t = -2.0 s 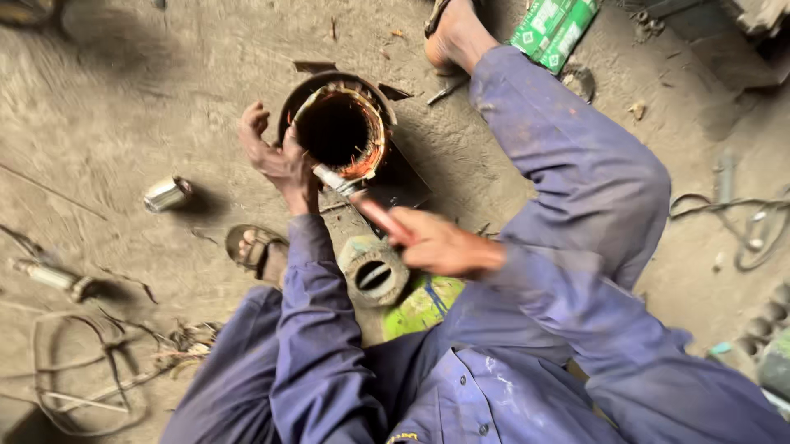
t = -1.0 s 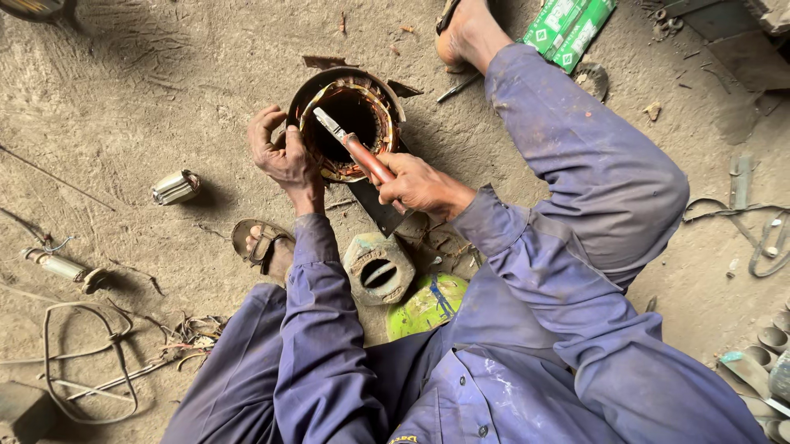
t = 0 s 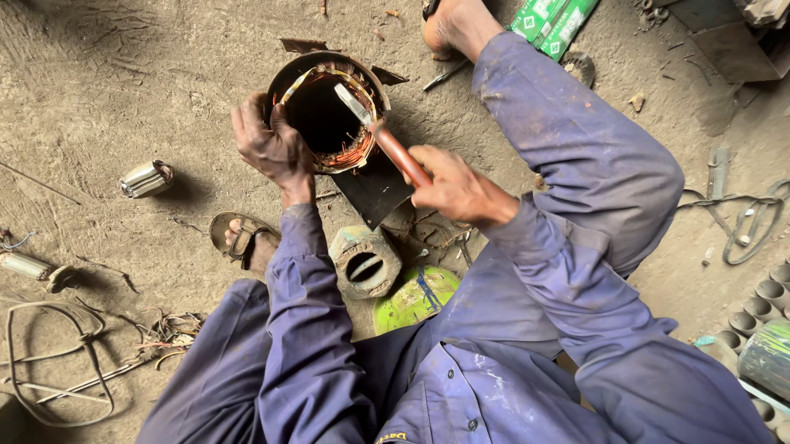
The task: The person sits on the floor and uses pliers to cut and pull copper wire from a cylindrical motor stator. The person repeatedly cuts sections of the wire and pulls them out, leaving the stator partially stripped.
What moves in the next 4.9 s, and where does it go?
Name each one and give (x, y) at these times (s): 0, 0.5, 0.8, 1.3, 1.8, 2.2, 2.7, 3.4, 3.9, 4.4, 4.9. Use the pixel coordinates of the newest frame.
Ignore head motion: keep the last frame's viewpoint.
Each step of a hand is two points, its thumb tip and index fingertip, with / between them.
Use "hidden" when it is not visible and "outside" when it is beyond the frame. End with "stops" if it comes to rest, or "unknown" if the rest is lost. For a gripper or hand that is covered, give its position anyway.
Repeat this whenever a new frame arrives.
red-handled pliers: (384, 137) (382, 202) (383, 203) (392, 226) (462, 177) (434, 140) (440, 122) (429, 121) (422, 119) (439, 75) (369, 72)
long yellowed insulation paper strip: (343, 68) (343, 68) (343, 68) (343, 68) (343, 68) (343, 68) (343, 68) (343, 68) (335, 66) (347, 65) (302, 71)
small white insulation paper scrap: hidden (337, 164) (340, 164) (345, 168) (423, 91) (408, 100) stops
left hand: (271, 101)/(270, 99) (264, 98)/(269, 99) (267, 94)/(272, 97) (272, 94)/(272, 94) (267, 84)/(269, 87) (270, 91)/(272, 95) (279, 92)/(279, 95) (280, 94)/(278, 95) (288, 98)/(282, 99) (285, 89)/(284, 96) (256, 97)/(267, 94)
right hand: (416, 198)/(419, 182) (410, 242)/(396, 232) (400, 242)/(394, 230) (411, 279)/(403, 252) (480, 236)/(461, 200) (466, 176)/(471, 161) (477, 158)/(482, 145) (464, 143)/(469, 126) (459, 129)/(464, 119) (491, 84)/(496, 66) (408, 71)/(414, 53)

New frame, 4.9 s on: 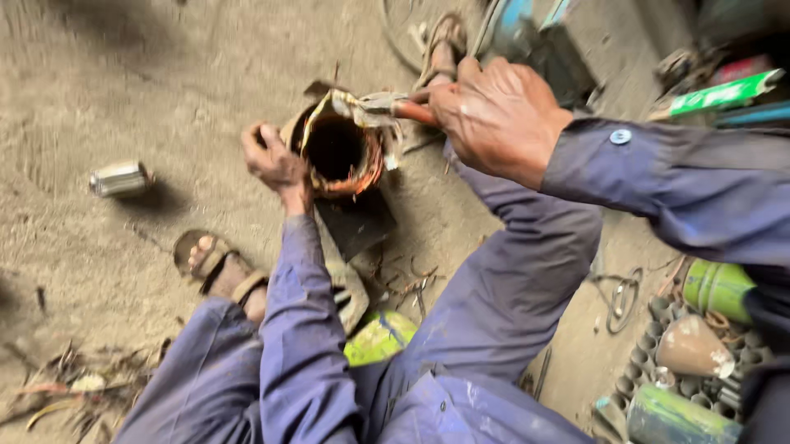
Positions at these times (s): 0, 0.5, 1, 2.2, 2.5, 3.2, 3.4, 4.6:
red-handled pliers: (410, 111) (460, 62) (512, 111) (536, 133) (518, 138) (473, 163) (477, 168) (382, 196)
long yellowed insulation paper strip: (342, 104) (308, 112) (387, 47) (338, 67) stops
left hand: (262, 126)/(269, 126) (242, 123)/(254, 121) (222, 122)/(235, 119) (264, 141)/(236, 106) (261, 188)/(245, 174) (298, 192)/(288, 198) (287, 180)/(295, 176) (282, 163)/(286, 153)
right hand: (443, 114)/(445, 105) (560, 95)/(534, 63) (544, 147)/(541, 154) (544, 198)/(540, 189) (545, 205)/(533, 197) (519, 224)/(503, 217) (519, 230)/(503, 221) (430, 225)/(422, 214)

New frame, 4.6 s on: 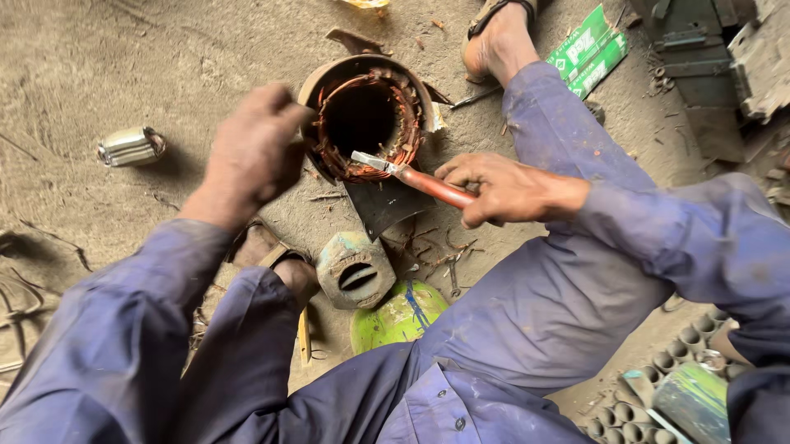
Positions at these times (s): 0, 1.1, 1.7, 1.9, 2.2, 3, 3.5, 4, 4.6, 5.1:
red-handled pliers: (415, 179) (390, 164) (462, 148) (436, 160) (404, 163) (391, 159) (379, 151) (376, 147) (379, 146) (392, 138)
left hand: (298, 135)/(303, 121) (330, 105)/(325, 87) (320, 71)/(306, 70) (291, 76)/(280, 81) (295, 142)/(284, 110) (330, 148)/(290, 100) (332, 148)/(298, 99) (336, 177)/(295, 78) (283, 119)/(267, 98) (291, 124)/(276, 112)
right hand: (468, 222)/(462, 202) (440, 201)/(442, 183) (510, 218)/(504, 190) (483, 215)/(478, 200) (444, 209)/(439, 194) (435, 194)/(438, 187) (426, 175)/(384, 155) (416, 175)/(390, 137) (427, 183)/(432, 176) (437, 184)/(441, 172)

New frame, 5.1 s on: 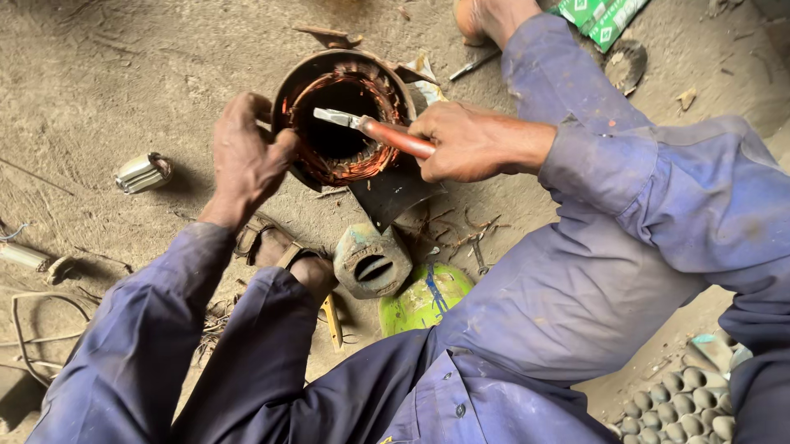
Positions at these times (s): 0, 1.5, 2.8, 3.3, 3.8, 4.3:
red-handled pliers: (377, 131) (362, 140) (357, 143) (358, 141) (358, 140) (433, 162)
left hand: (283, 126)/(267, 117) (290, 121)/(252, 77) (315, 141)/(269, 99) (317, 140)/(270, 102) (333, 161)/(273, 93) (333, 165)/(273, 87)
right hand: (430, 173)/(435, 158) (417, 185)/(395, 167) (416, 184)/(416, 174) (415, 176)/(411, 165) (410, 161)/(401, 151) (497, 182)/(457, 159)

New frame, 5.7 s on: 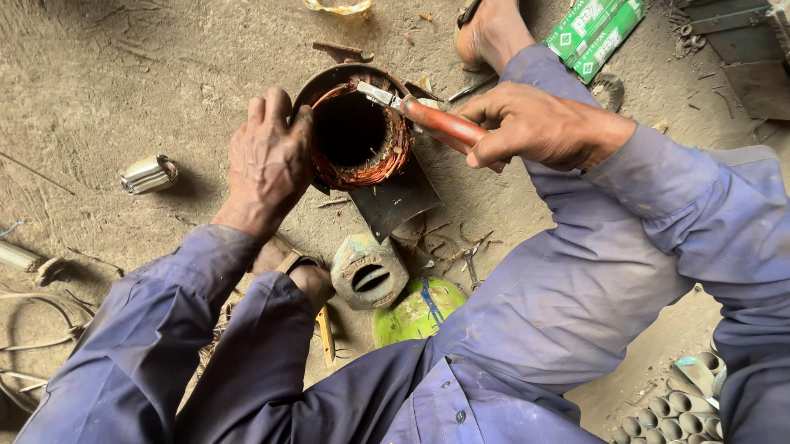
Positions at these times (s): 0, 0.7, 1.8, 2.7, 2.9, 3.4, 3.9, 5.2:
red-handled pliers: (417, 112) (406, 125) (389, 132) (387, 130) (387, 131) (376, 136) (366, 138) (447, 157)
left hand: (300, 132)/(302, 114) (302, 151)/(302, 122) (312, 160)/(295, 117) (321, 162)/(307, 115) (327, 171)/(308, 117) (353, 187)/(321, 124) (348, 184)/(323, 125) (316, 150)/(258, 98)
right hand: (472, 162)/(456, 156) (459, 178)/(463, 158) (442, 182)/(434, 168) (434, 177)/(437, 171) (435, 178)/(437, 170) (423, 180)/(434, 169) (408, 179)/(415, 175) (482, 220)/(452, 164)

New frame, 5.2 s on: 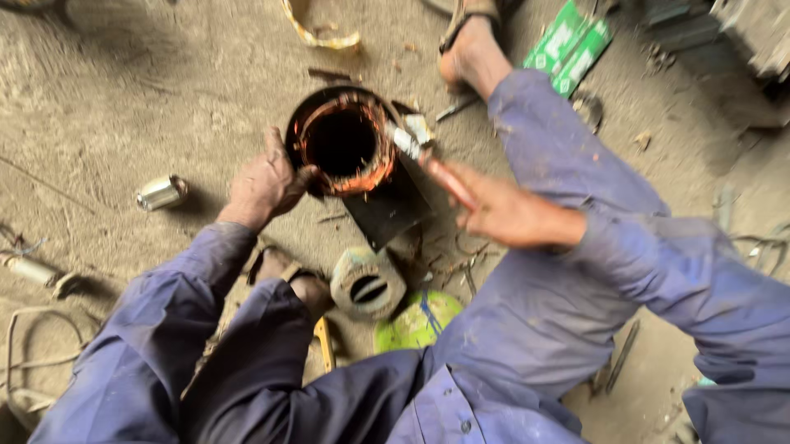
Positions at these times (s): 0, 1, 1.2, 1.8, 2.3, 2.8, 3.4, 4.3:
red-handled pliers: (432, 165) (459, 142) (456, 149) (465, 140) (463, 140) (461, 143) (450, 149) (437, 218)
left hand: (314, 168)/(262, 123) (363, 102)/(363, 100) (367, 94)/(368, 93) (373, 188)/(372, 178) (371, 183)/(364, 187) (348, 183)/(343, 191) (321, 111)/(331, 110) (360, 198)/(368, 194)
right hand: (467, 222)/(438, 172) (485, 223)/(462, 172) (487, 232)/(465, 189) (486, 226)/(467, 183) (484, 226)/(463, 192) (485, 229)/(463, 197) (476, 232)/(457, 202) (482, 283)/(442, 233)

